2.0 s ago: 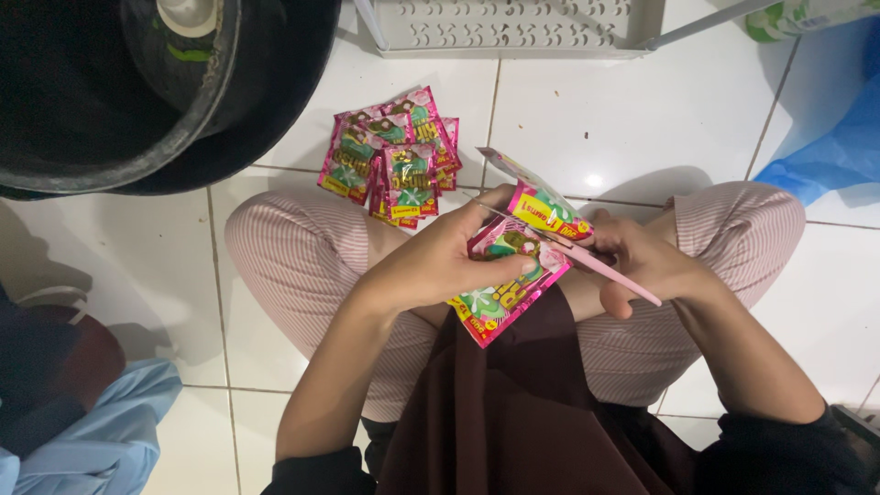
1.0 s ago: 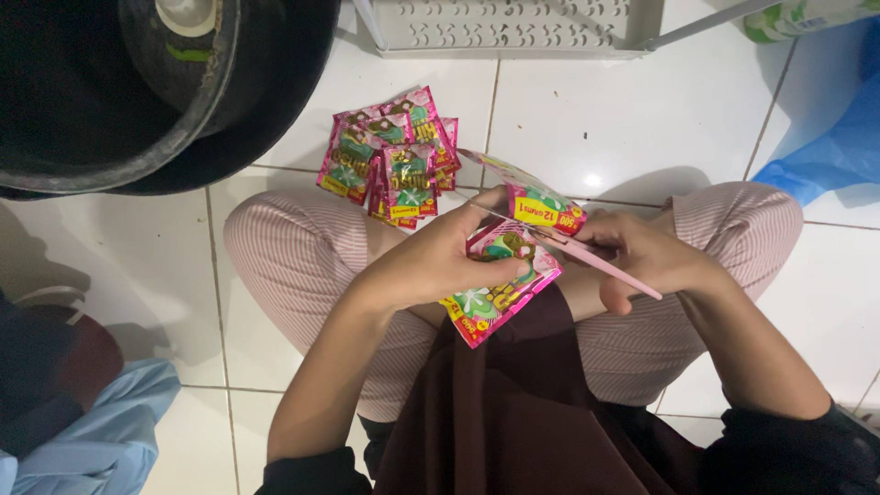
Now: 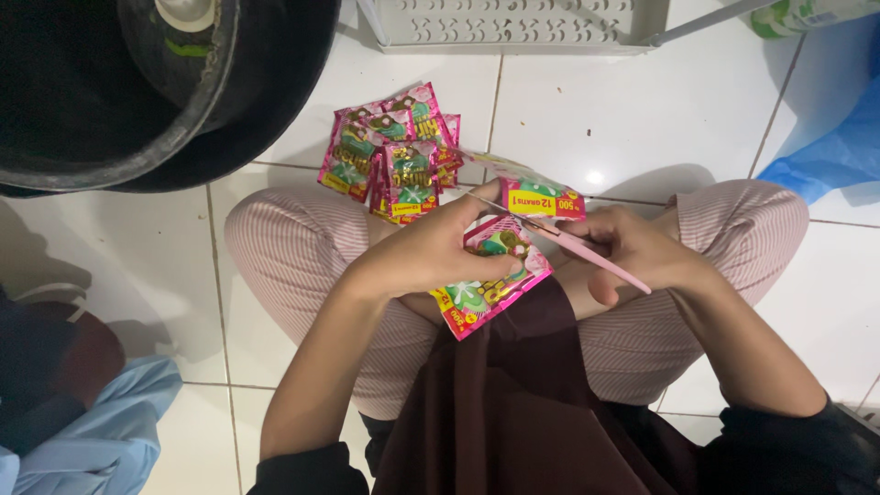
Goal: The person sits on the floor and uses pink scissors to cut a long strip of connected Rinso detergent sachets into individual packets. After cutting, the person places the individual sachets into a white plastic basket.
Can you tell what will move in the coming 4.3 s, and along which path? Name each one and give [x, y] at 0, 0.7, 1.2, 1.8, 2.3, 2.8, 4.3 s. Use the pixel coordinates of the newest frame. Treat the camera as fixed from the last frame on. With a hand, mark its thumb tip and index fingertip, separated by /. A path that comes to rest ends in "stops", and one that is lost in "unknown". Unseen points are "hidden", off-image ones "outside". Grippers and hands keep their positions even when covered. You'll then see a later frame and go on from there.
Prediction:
pink scissors: [561, 239] [547, 226] [591, 182] [600, 192] [606, 252] [584, 259] [577, 265]
pink Rinso sachet: [491, 279] [486, 278] [463, 248] [436, 211] stops
pink Rinso sachet: [540, 197] [525, 170] [503, 147] [517, 173] [443, 229] [471, 258] [489, 283]
pink Rinso sachet: hidden hidden hidden hidden [458, 134] [508, 158] [531, 169]
left hand: [518, 269]/[515, 187] [521, 278]/[549, 196] [442, 167]/[422, 135] [530, 144]/[513, 137] [447, 196]/[441, 129] [481, 232]/[474, 157] [510, 262]/[516, 178]
right hand: [589, 308]/[563, 257] [580, 296]/[569, 260] [623, 241]/[606, 228] [618, 253]/[602, 237] [634, 328]/[596, 249] [637, 329]/[568, 270] [603, 350]/[559, 265]

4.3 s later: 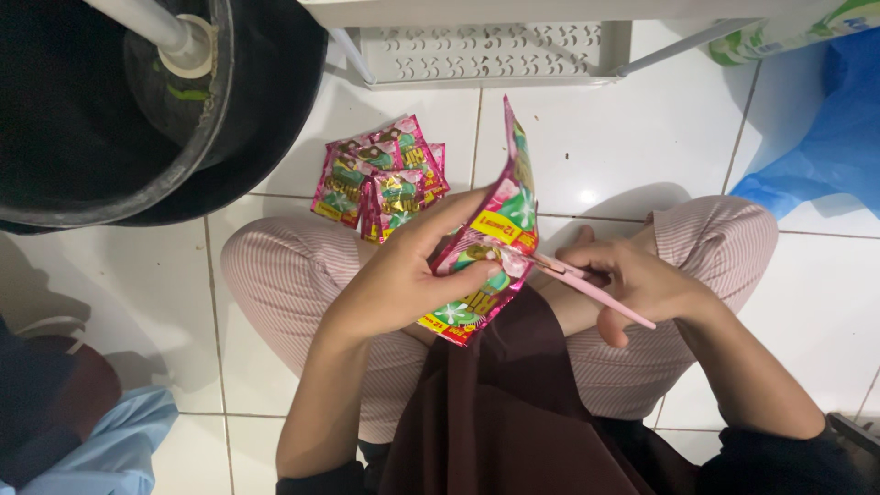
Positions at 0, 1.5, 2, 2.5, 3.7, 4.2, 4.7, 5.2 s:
pink scissors: [567, 276] [568, 285] [569, 286] [574, 288] [580, 285] [551, 203] [476, 175] [546, 145]
pink Rinso sachet: [474, 290] [492, 307] [501, 306] [515, 307] [526, 323] [453, 216] [437, 206] [437, 206]
pink Rinso sachet: [512, 186] [544, 200] [555, 204] [581, 216] [508, 258] stops
left hand: [496, 273]/[498, 194] [512, 296]/[525, 194] [520, 302]/[540, 205] [532, 309]/[560, 218] [541, 330]/[541, 184] [457, 194]/[461, 189] [486, 210]/[479, 189] [543, 196]/[540, 178]
right hand: [596, 358]/[549, 278] [593, 333]/[547, 278] [620, 357]/[546, 287] [596, 335]/[546, 274] [615, 331]/[555, 282] [536, 266]/[545, 240] [481, 227]/[500, 200] [591, 150]/[590, 137]

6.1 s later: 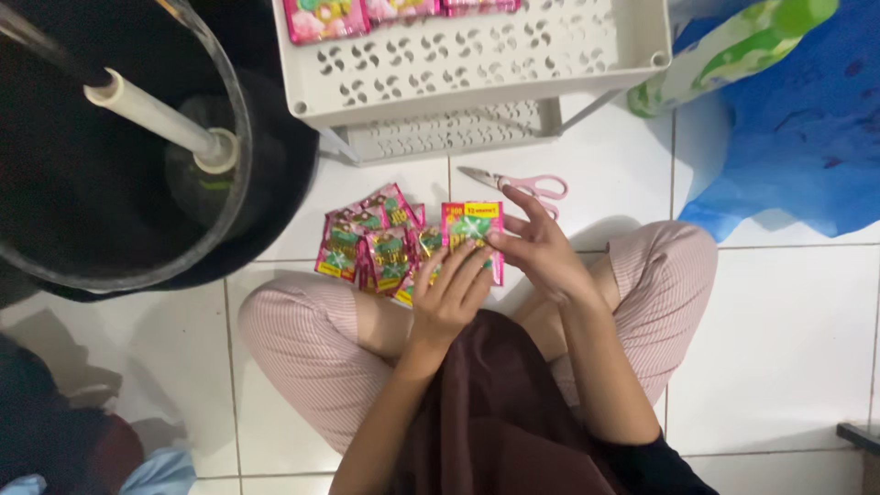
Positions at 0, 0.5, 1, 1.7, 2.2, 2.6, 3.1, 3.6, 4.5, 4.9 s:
pink Rinso sachet: [429, 247] hidden hidden hidden [439, 256] [429, 265] [478, 156] outside outside outside
pink Rinso sachet: [473, 239] outside outside outside stops
left hand: [487, 270]/[487, 266] [500, 26]/outside outside outside [394, 267]/[376, 230] [407, 256]/[392, 229] [448, 169]/[438, 146] outside outside [396, 127]/[400, 95]
right hand: [495, 238]/[503, 194] outside outside outside [438, 267]/[455, 211] [431, 250]/[435, 237] [517, 175]/[560, 95] outside outside [430, 124]/[438, 75]

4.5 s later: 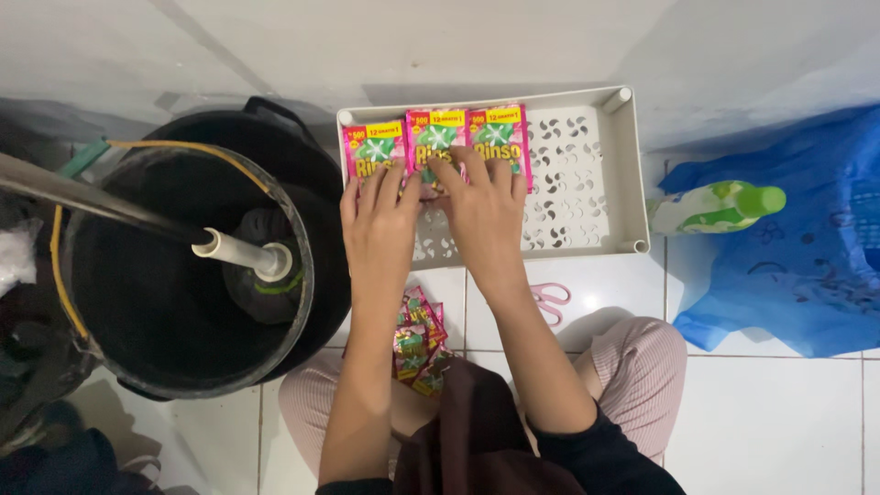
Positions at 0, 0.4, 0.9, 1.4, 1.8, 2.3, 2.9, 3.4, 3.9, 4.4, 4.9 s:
pink Rinso sachet: [435, 374] [435, 374] [435, 374] [437, 398] [427, 390] [442, 345] [554, 294] [574, 149] [570, 158] stops
pink Rinso sachet: hidden hidden hidden hidden hidden hidden hidden [529, 318] [529, 318] [502, 320] [493, 340]
left hand: [412, 201]/[412, 173] [434, 301]/[439, 284] [425, 366]/[421, 351] [407, 372]/[384, 341] [418, 355]/[367, 333] [418, 335]/[401, 319] [524, 320]/[500, 277] [529, 190]/[509, 136] [522, 261]/[513, 229] [480, 338]/[476, 321] [474, 334]/[473, 317]
right hand: [437, 198]/[434, 157] [459, 303]/[467, 277] [445, 379]/[446, 336] [433, 385]/[456, 348] [424, 374]/[436, 342] [442, 332]/[463, 302] [575, 325]/[601, 269] [578, 177]/[602, 143] [559, 273]/[575, 261] [487, 328]/[525, 302] [490, 322]/[490, 316]

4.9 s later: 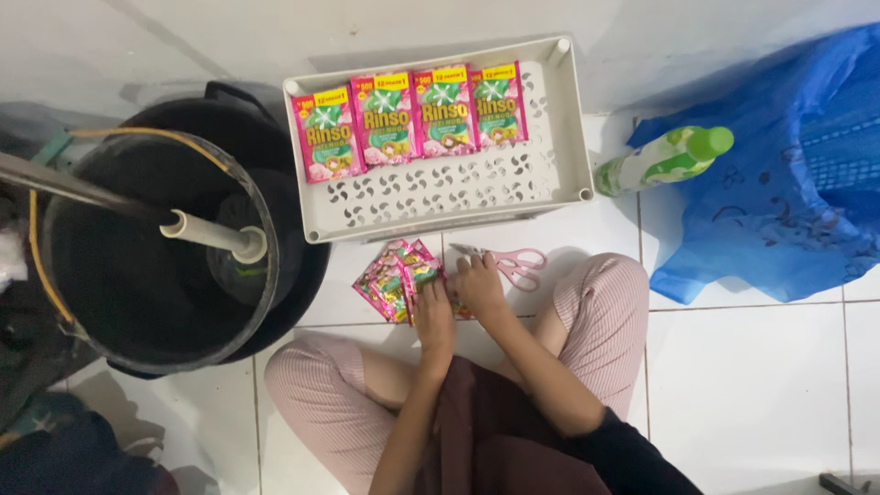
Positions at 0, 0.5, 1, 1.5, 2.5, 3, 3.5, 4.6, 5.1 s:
pink Rinso sachet: [461, 296] [529, 107] [505, 93] [502, 91] [502, 91] [502, 91] [502, 91] [502, 91] hidden
pink Rinso sachet: hidden hidden hidden hidden [448, 290] [470, 162] [512, 137] [470, 136] [506, 102]
left hand: [442, 292]/[439, 274] [456, 187]/[456, 163] [476, 132]/[449, 79] [401, 236]/[389, 229] [445, 293]/[426, 285] [461, 146]/[437, 129] [452, 119]/[406, 76] [460, 83]/[456, 68] [493, 131]/[497, 82]
right hand: [457, 279]/[457, 273] [549, 115]/[550, 87] [502, 106]/[532, 90] [445, 258]/[454, 249] [468, 277]/[452, 257] [506, 175]/[517, 138] [521, 129]/[532, 117] [508, 121]/[514, 72] [540, 104]/[538, 76]

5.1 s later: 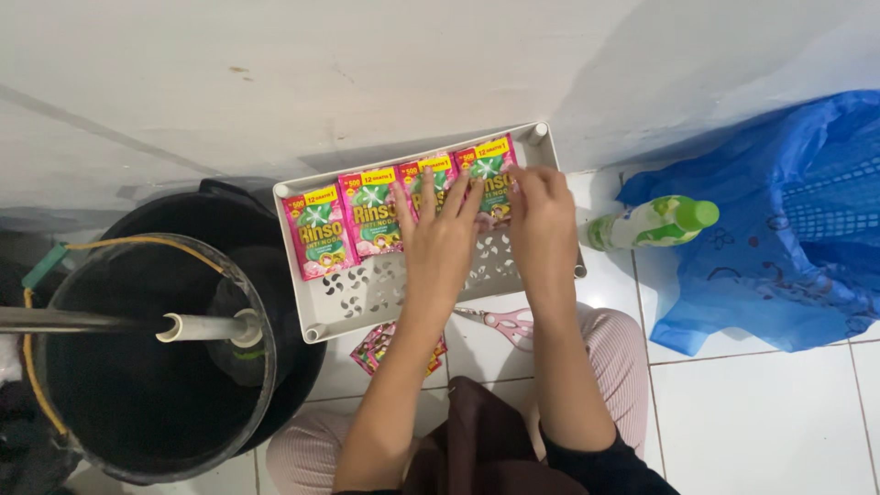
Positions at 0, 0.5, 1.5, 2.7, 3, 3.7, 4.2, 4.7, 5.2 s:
pink Rinso sachet: [488, 179] [494, 197] stops
pink Rinso sachet: hidden hidden [399, 398] [451, 198] [453, 202] [453, 202] [453, 202] [465, 212] [493, 188]
pink Rinso sachet: hidden hidden hidden [403, 290] [421, 259] [365, 220] [369, 231] stops
pink Rinso sachet: hidden hidden hidden [371, 284] [381, 258] [340, 237] [330, 231] [328, 234] [340, 222]
left hand: [477, 224]/[476, 182] [427, 295]/[415, 280] [418, 404]/[391, 363] [398, 292]/[397, 256] [408, 268]/[401, 244] [314, 249]/[290, 234] [365, 262]/[332, 224] [376, 266]/[319, 229] [390, 374]/[352, 369]
right hand: [518, 199]/[513, 175] [478, 310]/[480, 303] [418, 392]/[409, 388] [477, 205]/[472, 160] [448, 237]/[453, 190] [384, 226]/[401, 191] [439, 233]/[455, 195] [442, 254]/[452, 216] [407, 355]/[425, 326]

